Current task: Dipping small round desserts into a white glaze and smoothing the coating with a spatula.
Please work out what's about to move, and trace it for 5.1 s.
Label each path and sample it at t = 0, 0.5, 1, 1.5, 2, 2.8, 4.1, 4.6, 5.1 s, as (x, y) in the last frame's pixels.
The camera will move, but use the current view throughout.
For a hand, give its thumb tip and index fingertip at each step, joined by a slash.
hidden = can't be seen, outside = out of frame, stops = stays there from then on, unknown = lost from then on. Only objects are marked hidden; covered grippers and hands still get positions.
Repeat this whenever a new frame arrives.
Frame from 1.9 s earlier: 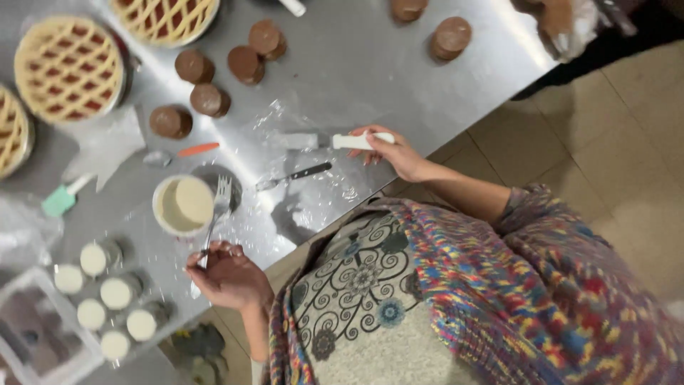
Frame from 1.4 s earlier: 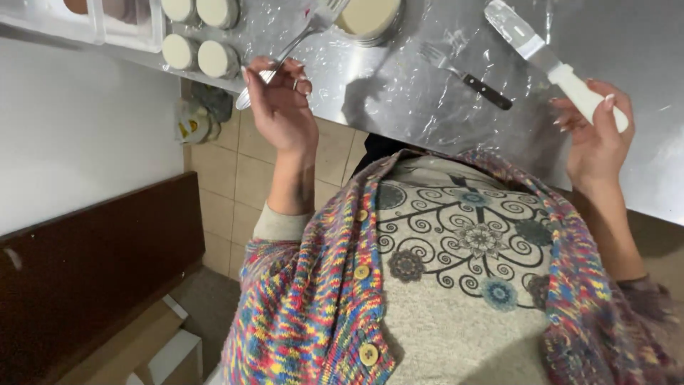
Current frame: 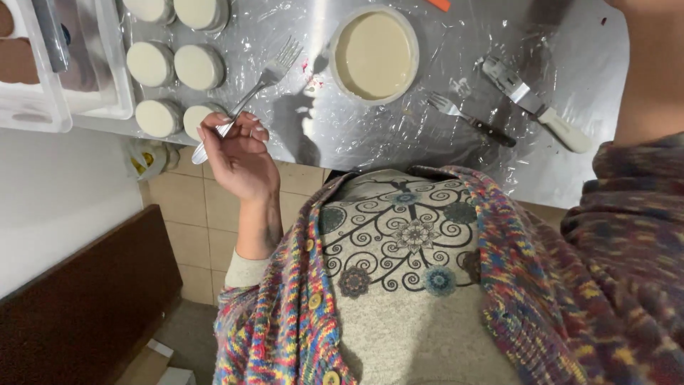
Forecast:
silver metal fork: (246, 99) (264, 93) (292, 87) (306, 86) (277, 89) (266, 99) (359, 88) (337, 88) (347, 64)
black-handled fork: (471, 120) (471, 120) (471, 120) (497, 100) (466, 80) hidden hidden (502, 25) (457, 49)
round chocolate sandwich dessert: hidden (490, 24) (435, 39) (364, 59) stops
left hand: (197, 133)/(221, 121) (214, 123)/(241, 113) (235, 114)/(265, 107) (262, 94)/(297, 94) (237, 101)/(260, 104) (222, 120)/(245, 119) (326, 98)/(355, 96) (320, 98)/(345, 96) (344, 69)/(353, 66)

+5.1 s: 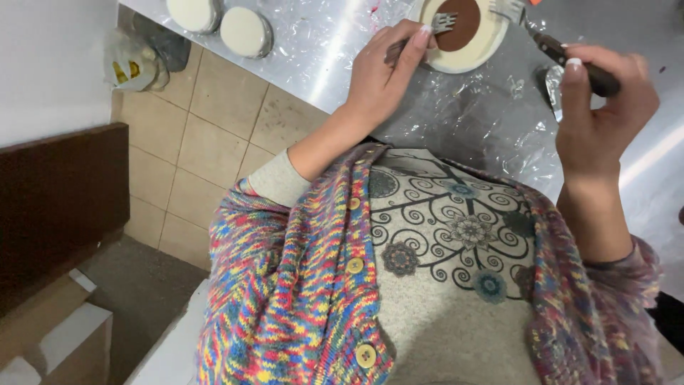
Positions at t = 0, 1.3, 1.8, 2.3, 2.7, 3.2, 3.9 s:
silver metal fork: (423, 35) (381, 19) (419, 38) (412, 47) (417, 44) (412, 40) (422, 42)
white-handled offset spatula: (557, 98) (597, 93) (582, 51) (513, 49) (511, 38) (524, 44) (533, 47)
black-handled fork: (545, 44) (647, 122) stops
round chocolate sandwich dessert: (456, 22) (456, 22) (456, 22) (447, 43) (444, 45) (445, 46) (465, 45)
left hand: (421, 38)/(426, 39) (351, 16)/(368, 31) (424, 36)/(426, 43) (427, 41)/(427, 42) (431, 37)/(431, 27) (418, 29)/(423, 32) (428, 36)/(430, 32)
right hand: (573, 71)/(574, 67) (631, 126)/(631, 107) (610, 106)/(620, 73) (535, 92)/(526, 84) (530, 55)/(533, 55) (566, 67)/(559, 76) (557, 77)/(550, 69)

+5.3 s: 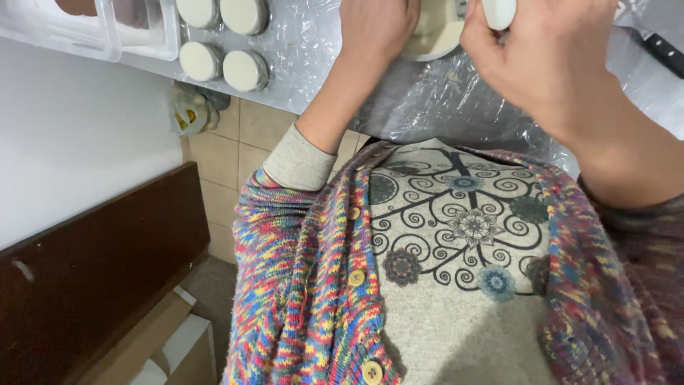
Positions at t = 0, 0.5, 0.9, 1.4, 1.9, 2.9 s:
silver metal fork: hidden outside (393, 8) (378, 28) (386, 32) (373, 11)
white-handled offset spatula: (487, 9) (498, 7) (494, 8) (498, 14) (490, 3) (474, 36)
round chocolate sandwich dessert: (432, 16) (436, 17) (429, 19) (435, 16) (424, 7) (416, 14)
right hand: (501, 25)/(501, 13) (509, 28)/(514, 12) (508, 24)/(515, 24) (527, 25)/(527, 28) (511, 27)/(514, 22) (501, 78)/(496, 65)

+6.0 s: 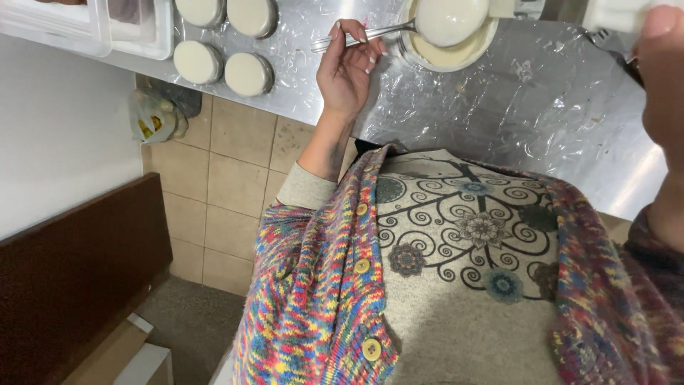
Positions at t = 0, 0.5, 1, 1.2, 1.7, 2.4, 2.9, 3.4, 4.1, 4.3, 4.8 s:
silver metal fork: (381, 31) (379, 32) (382, 29) (381, 30) (372, 23) (375, 20) (367, 18) (369, 75) (386, 52) (401, 49) (392, 40)
white-handled offset spatula: hidden hidden (503, 22) (529, 39) (536, 77) (563, 78) (491, 80) (536, 97) (520, 68) (511, 74) (479, 72)
round chocolate sandwich dessert: (450, 15) (443, 18) (447, 20) (446, 20) (434, 19) (438, 16) (431, 26) (424, 36) (428, 50) (430, 55) (409, 57)
left hand: (334, 32)/(355, 39) (327, 30)/(347, 41) (330, 29)/(350, 38) (330, 28)/(351, 37) (324, 23)/(345, 32) (328, 21)/(348, 30) (323, 23)/(344, 28) (313, 83)/(337, 87) (377, 46)/(390, 56) (408, 48)/(408, 50) (392, 42)/(389, 32)

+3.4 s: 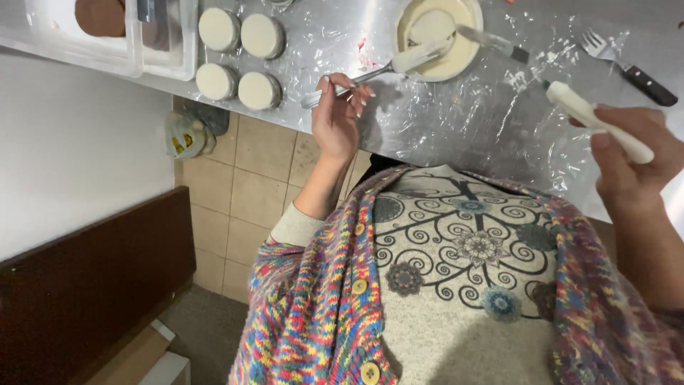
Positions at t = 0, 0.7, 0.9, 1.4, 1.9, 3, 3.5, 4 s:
silver metal fork: (377, 72) (392, 47) (407, 44) (400, 35) (343, 53) hidden (440, 27) hidden
white-handled offset spatula: (552, 90) (533, 60) (523, 66) (487, 64) (448, 62) (571, 34) (563, 33) (571, 36)
round chocolate sandwich dessert: (433, 30) (437, 44) (440, 49) (418, 53) (388, 56) (474, 38) (482, 39) (493, 39)
left hand: (321, 81)/(345, 85) (382, 41)/(397, 51) (415, 43)/(415, 45) (400, 38)/(397, 27) (353, 40)/(353, 60) (412, 5)/(423, 29) (434, 5)/(448, 32) (442, 12)/(444, 30)
right hand: (599, 132)/(600, 112) (586, 110)/(582, 91) (560, 105)/(555, 88) (489, 88)/(495, 78) (443, 82)/(456, 61) (606, 61)/(602, 48) (620, 48)/(603, 51) (611, 61)/(605, 48)

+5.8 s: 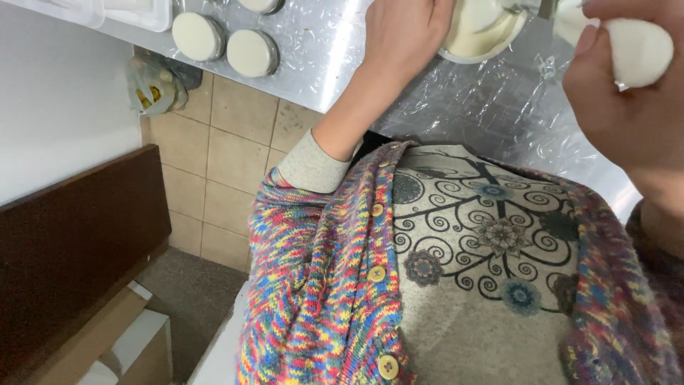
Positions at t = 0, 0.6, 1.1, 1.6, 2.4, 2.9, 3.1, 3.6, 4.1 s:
silver metal fork: hidden hidden hidden hidden (428, 5) (421, 7) outside outside outside
white-handled offset spatula: (562, 13) (556, 9) (560, 12) (545, 9) outside outside outside outside outside
round chocolate sandwich dessert: (480, 13) (481, 14) (496, 13) (487, 15) outside outside outside outside outside
right hand: (604, 64)/(600, 41) (590, 29)/(577, 32) (581, 31)/(583, 35) (569, 31)/(570, 31) (641, 47)/(636, 22) unknown

